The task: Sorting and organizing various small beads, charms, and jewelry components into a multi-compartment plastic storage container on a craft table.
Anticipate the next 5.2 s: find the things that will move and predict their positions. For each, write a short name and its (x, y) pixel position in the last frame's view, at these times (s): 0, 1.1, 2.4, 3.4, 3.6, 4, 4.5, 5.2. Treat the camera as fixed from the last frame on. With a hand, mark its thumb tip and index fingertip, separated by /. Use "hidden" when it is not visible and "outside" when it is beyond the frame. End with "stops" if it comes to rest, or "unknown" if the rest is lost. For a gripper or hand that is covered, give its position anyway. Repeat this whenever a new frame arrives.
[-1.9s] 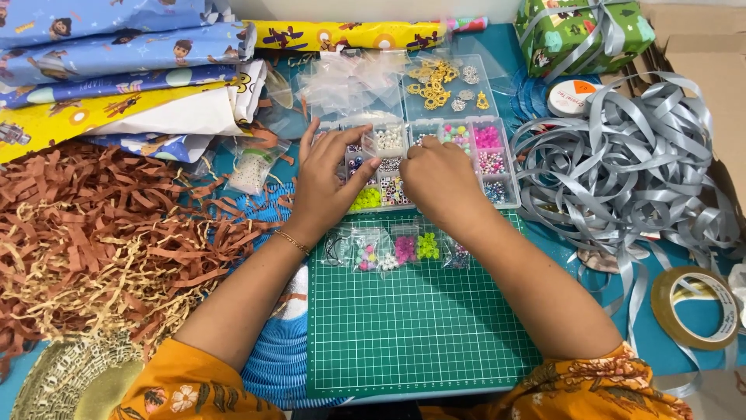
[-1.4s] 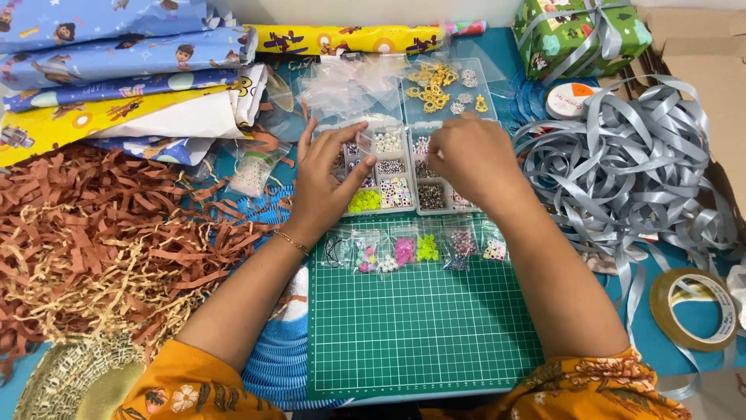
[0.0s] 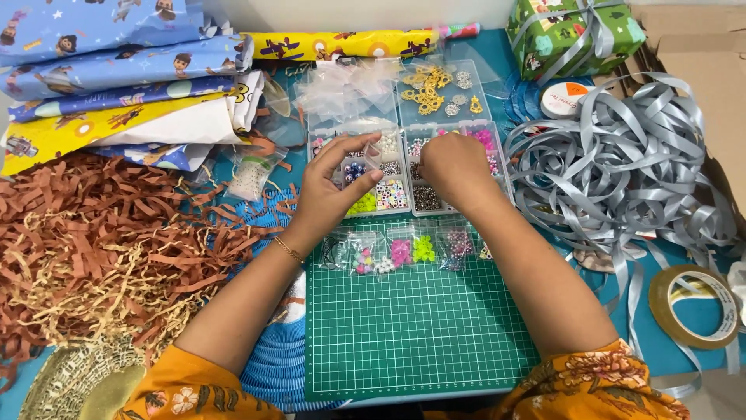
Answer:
small clear zip bag with silver beads: (360, 167) (374, 168) (376, 173) (334, 274) stops
left hand: (384, 174)/(377, 135) (393, 180)/(385, 146) (379, 162)/(381, 161) (273, 117)/(276, 97) (274, 116)/(278, 97) (263, 95)/(268, 84) (297, 121)/(300, 113) (296, 124)/(302, 115)
right hand: (430, 169)/(433, 172) (390, 158)/(389, 157) (393, 165)/(392, 166) (344, 264)/(363, 271) (346, 261)/(343, 254) (394, 139)/(386, 136) (377, 95)/(372, 94) (372, 95)/(380, 96)

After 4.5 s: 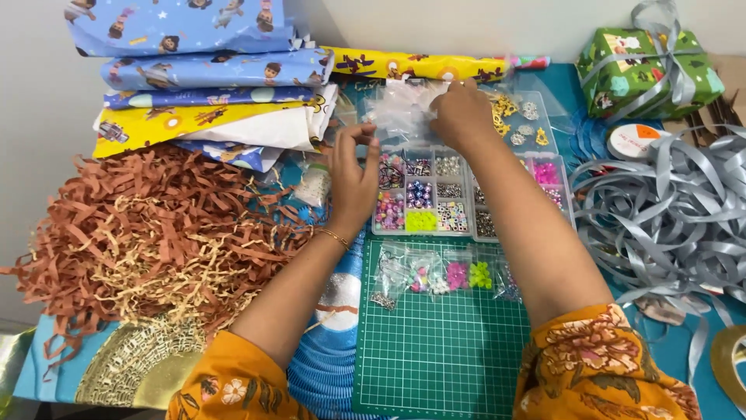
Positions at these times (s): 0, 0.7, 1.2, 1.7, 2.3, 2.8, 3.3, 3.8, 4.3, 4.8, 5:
small clear zip bag for charms: hidden (431, 111) (443, 133) (465, 201) (462, 209) (461, 193) (463, 193) (461, 197) (464, 202) (456, 201) (446, 186)
left hand: (375, 140)/(376, 132) (375, 143)/(379, 134) (428, 161)/(424, 143) (457, 198)/(462, 192) (467, 203)/(455, 201) (456, 194)/(450, 199) (472, 202)/(474, 171) (471, 211)/(474, 172) (475, 224)/(484, 189) (472, 207)/(474, 181) (461, 198)/(458, 166)
right hand: (441, 118)/(434, 117) (435, 118)/(442, 119) (463, 134)/(455, 136) (480, 197)/(476, 191) (464, 205)/(475, 207) (472, 186)/(477, 195) (469, 191)/(477, 183) (477, 205)/(459, 199) (478, 207)/(476, 206) (463, 199)/(463, 206) (504, 172)/(497, 179)

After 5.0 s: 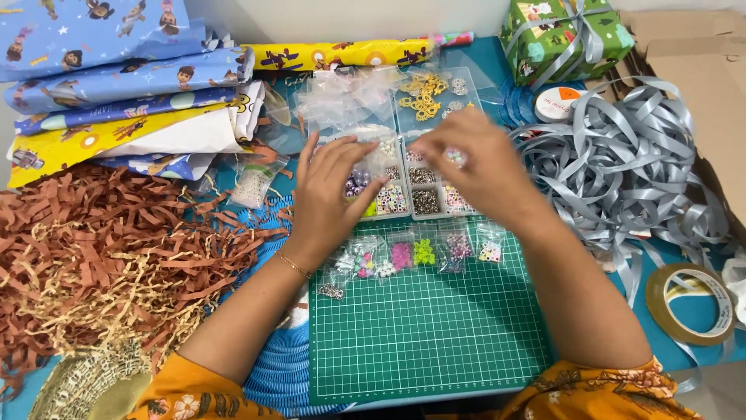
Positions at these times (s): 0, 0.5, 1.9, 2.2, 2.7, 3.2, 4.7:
small clear zip bag for charms: (369, 167) (360, 165) (368, 183) (353, 162) (357, 162) (365, 171) (364, 172)
gold charm: (471, 112) (471, 112) (471, 112) (471, 112) (471, 112) (473, 109) (384, 150)
left hand: (387, 177)/(377, 145) (374, 177)/(364, 147) (382, 195)/(381, 167) (366, 169)/(357, 143) (373, 169)/(364, 138) (386, 182)/(375, 149) (384, 183)/(371, 153)
right hand: (421, 145)/(417, 153) (455, 123)/(469, 100) (494, 97)/(471, 111) (498, 95)/(483, 102) (499, 95)/(490, 102) (468, 121)/(477, 117) (400, 155)/(399, 155)

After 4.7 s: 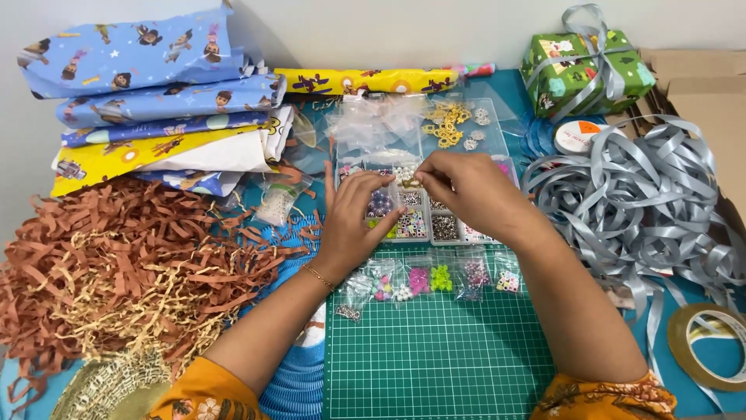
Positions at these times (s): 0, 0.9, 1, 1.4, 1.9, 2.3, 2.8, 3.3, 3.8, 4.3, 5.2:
small clear zip bag for charms: (387, 197) (386, 198) (387, 197) (389, 197) (389, 198) (386, 197) (381, 194) (376, 192) (364, 186) (380, 196) (387, 196)
silver filigree charm: (470, 145) (470, 145) (470, 145) (470, 145) (474, 140) (454, 134) (393, 184) (384, 189) hidden hidden hidden
left hand: (406, 209)/(394, 179) (406, 210)/(395, 178) (406, 209)/(395, 177) (409, 209)/(398, 178) (408, 210)/(397, 180) (406, 207)/(394, 177) (396, 200)/(382, 171) (389, 197)/(377, 169) (379, 188)/(366, 168) (401, 203)/(388, 172) (406, 206)/(397, 175)
right hand: (423, 183)/(422, 182) (438, 183)/(421, 175) (465, 157)/(449, 146) (467, 144)/(482, 138) (471, 148)/(484, 142) (456, 140)/(456, 133) (397, 185)/(396, 181) (394, 191)/(396, 193) (412, 173)/(407, 170) (481, 146)/(468, 136) (455, 146)/(454, 142)

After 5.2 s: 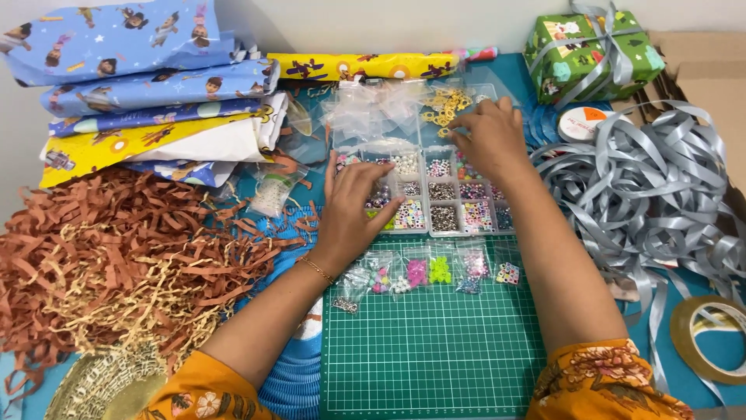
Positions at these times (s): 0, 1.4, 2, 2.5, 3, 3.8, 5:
small clear zip bag for charms: (384, 187) (383, 185) (382, 186) (379, 184) (374, 186) (387, 196) (511, 276)
gold charm: hidden (462, 127) (462, 118) (387, 169) (378, 184) hidden hidden
left hand: (403, 197)/(393, 164) (400, 198)/(393, 163) (399, 197)/(391, 161) (395, 193)/(381, 161) (393, 192)/(377, 159) (382, 182)/(382, 181) (353, 171)/(361, 176)
right hand: (454, 134)/(453, 130) (460, 132)/(462, 128) (460, 116)/(465, 117) (389, 162)/(397, 168) (387, 187)/(392, 179) (400, 182)/(398, 186) (512, 271)/(503, 270)

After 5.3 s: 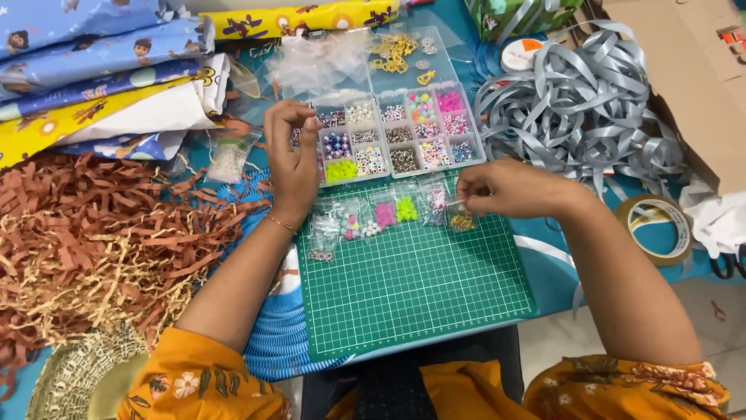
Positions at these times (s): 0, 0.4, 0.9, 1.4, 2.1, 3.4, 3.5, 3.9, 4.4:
small empty clear zip bag: hidden hidden hidden hidden (344, 56) (361, 125) (363, 131) (369, 143) (367, 144)
left hand: (305, 118)/(312, 118) (303, 117)/(310, 116) (321, 107)/(312, 98) (341, 126)/(307, 99) (333, 120)/(307, 100) (356, 126)/(355, 127) (357, 129)/(356, 133) (365, 145)/(359, 129) (366, 137)/(365, 140)
right hand: (471, 206)/(467, 209) (469, 180)/(472, 179) (444, 188)/(443, 180) (432, 175)/(441, 103) (350, 71)/(344, 50) (365, 122)/(357, 126) (371, 122)/(363, 131) (380, 142)/(380, 139) (373, 144)/(379, 144)

